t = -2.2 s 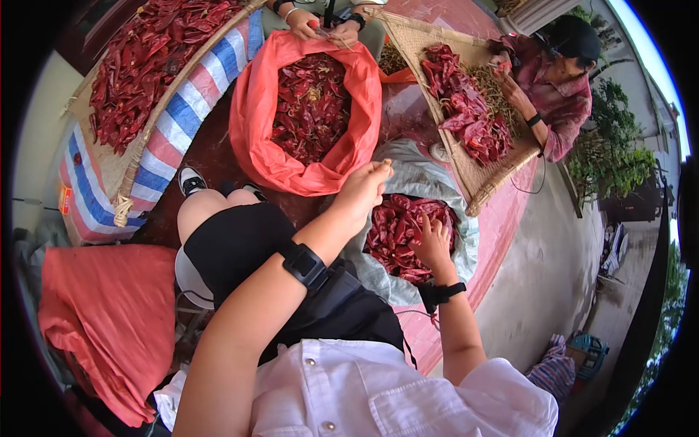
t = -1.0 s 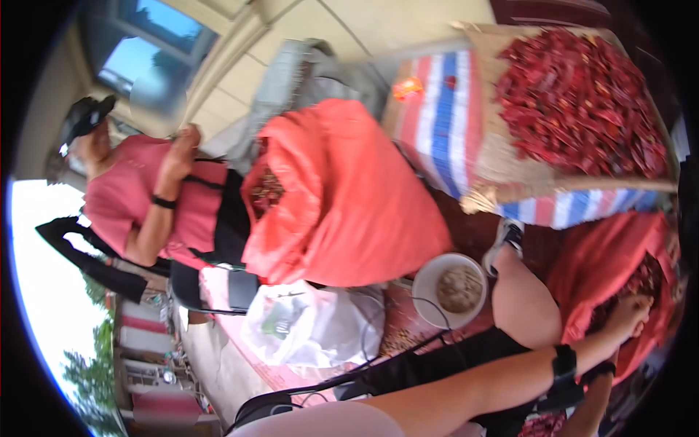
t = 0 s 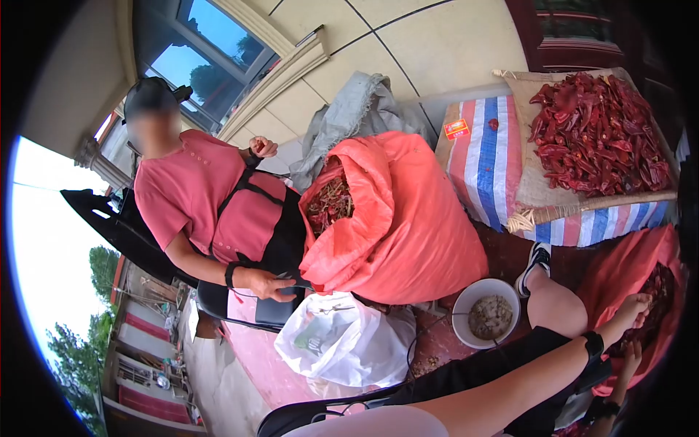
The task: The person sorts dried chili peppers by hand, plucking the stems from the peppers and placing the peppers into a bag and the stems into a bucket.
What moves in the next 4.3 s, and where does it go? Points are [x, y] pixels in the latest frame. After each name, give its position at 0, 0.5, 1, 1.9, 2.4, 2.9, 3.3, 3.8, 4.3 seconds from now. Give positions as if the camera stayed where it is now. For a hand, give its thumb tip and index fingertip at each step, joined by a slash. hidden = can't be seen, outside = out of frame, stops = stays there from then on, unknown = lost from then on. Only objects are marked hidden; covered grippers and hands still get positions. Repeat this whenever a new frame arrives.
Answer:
left hand: [646, 303]/[645, 302] [640, 308]/[642, 303] [644, 308]/[641, 312] [646, 324]/[639, 326] [644, 327]/[638, 325] [640, 352]/[640, 350] [646, 348]/[649, 344] [651, 343]/[649, 346] [653, 338]/[649, 338]
right hand: [632, 345]/[635, 339] [638, 348]/[641, 339] [643, 345]/[646, 335] [640, 348]/[640, 338] outside [648, 347]/[650, 338] [643, 355]/[642, 349] [651, 351]/[642, 353] [647, 344]/[644, 336]

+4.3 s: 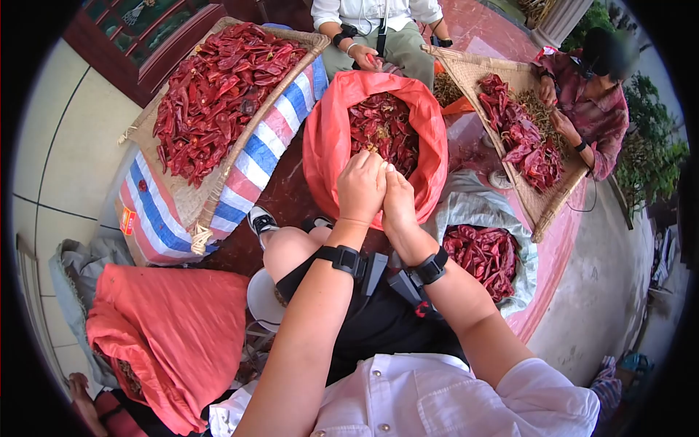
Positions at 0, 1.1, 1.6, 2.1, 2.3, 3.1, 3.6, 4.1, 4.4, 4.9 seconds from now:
bunch of plucked chili stems: [371, 150] hidden hidden [368, 168] [352, 157] hidden hidden hidden hidden [387, 183]
dried red chili pepper: hidden hidden hidden hidden hidden hidden [395, 181] [411, 206] [410, 204] [406, 188]
left hand: [383, 161]/[378, 167] [416, 180]/[411, 186] [388, 163]/[390, 168] [359, 153]/[366, 159] [344, 146]/[352, 145] [334, 131]/[337, 135] [387, 163]/[387, 165] [407, 188]/[410, 192] [404, 175]/[397, 181] [389, 167]/[396, 168]
right hand: [391, 165]/[376, 168] [421, 197]/[417, 207] [416, 197]/[414, 209] [484, 257]/[487, 253] [453, 229]/[453, 217] [394, 157]/[396, 151] [407, 183]/[403, 176] [412, 190]/[396, 203] [406, 186]/[402, 195] [408, 188]/[400, 192]

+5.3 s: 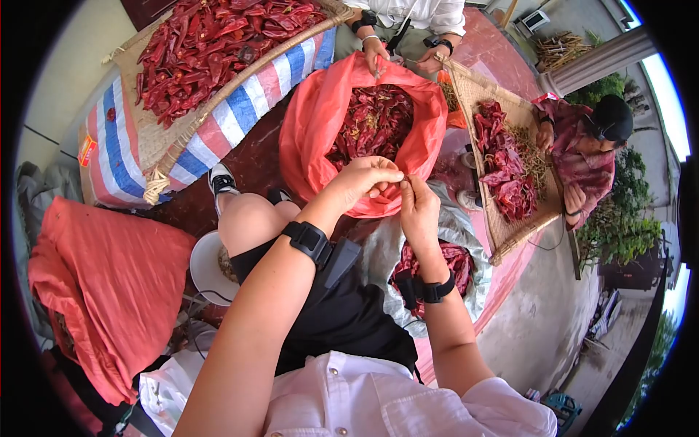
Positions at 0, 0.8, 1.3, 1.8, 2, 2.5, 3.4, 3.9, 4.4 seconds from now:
bunch of plucked chili stems: hidden hidden [384, 173] [386, 179] [385, 180] [382, 182] [378, 187] [386, 182] hidden
dried red chili pepper: [403, 180] hidden hidden [410, 184] [406, 185] [407, 187] [409, 191] [413, 195] [411, 198]
left hand: [399, 174]/[398, 173] [397, 181]/[396, 177] [396, 180]/[390, 179] [402, 184]/[404, 180] [400, 183]/[402, 179] [395, 186]/[395, 183] [393, 181]/[395, 182] [407, 190]/[413, 184] [408, 194]/[412, 190]
right hand: [407, 181]/[406, 182] [403, 186]/[406, 189] [403, 185]/[402, 183] [411, 190]/[410, 187] [409, 190]/[409, 188] [403, 191]/[404, 191] [412, 194]/[407, 190] [420, 189]/[413, 188] [417, 201]/[412, 195]

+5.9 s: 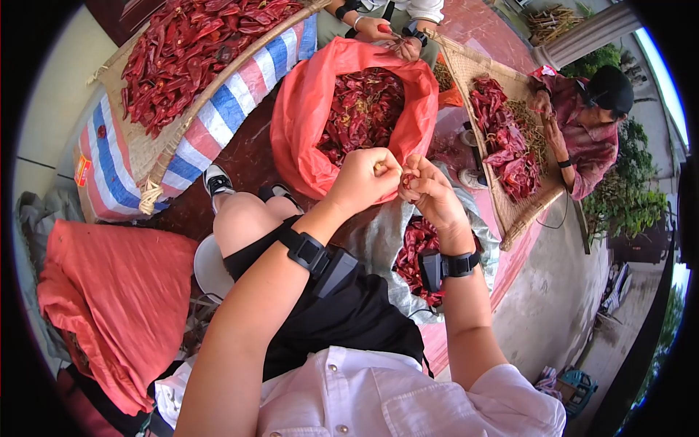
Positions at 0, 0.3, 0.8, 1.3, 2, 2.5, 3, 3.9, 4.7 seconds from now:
bunch of plucked chili stems: [380, 168] [372, 174] [369, 165] [370, 164] [377, 173] [345, 150] [309, 121] [317, 114] hidden
left hand: [395, 171]/[390, 173] [380, 163]/[385, 165] [393, 169]/[395, 167] [387, 171]/[383, 174] [391, 180]/[386, 178] [349, 137]/[352, 143] [307, 98]/[309, 91] [314, 96]/[313, 91] [350, 113]/[352, 120]
right hand: [414, 183]/[411, 166] [415, 186]/[408, 168] [406, 175]/[405, 168] [398, 177]/[398, 173] [402, 183]/[401, 178] [426, 228]/[425, 218] [382, 163]/[380, 152] [385, 146]/[378, 128] [392, 147]/[382, 121]

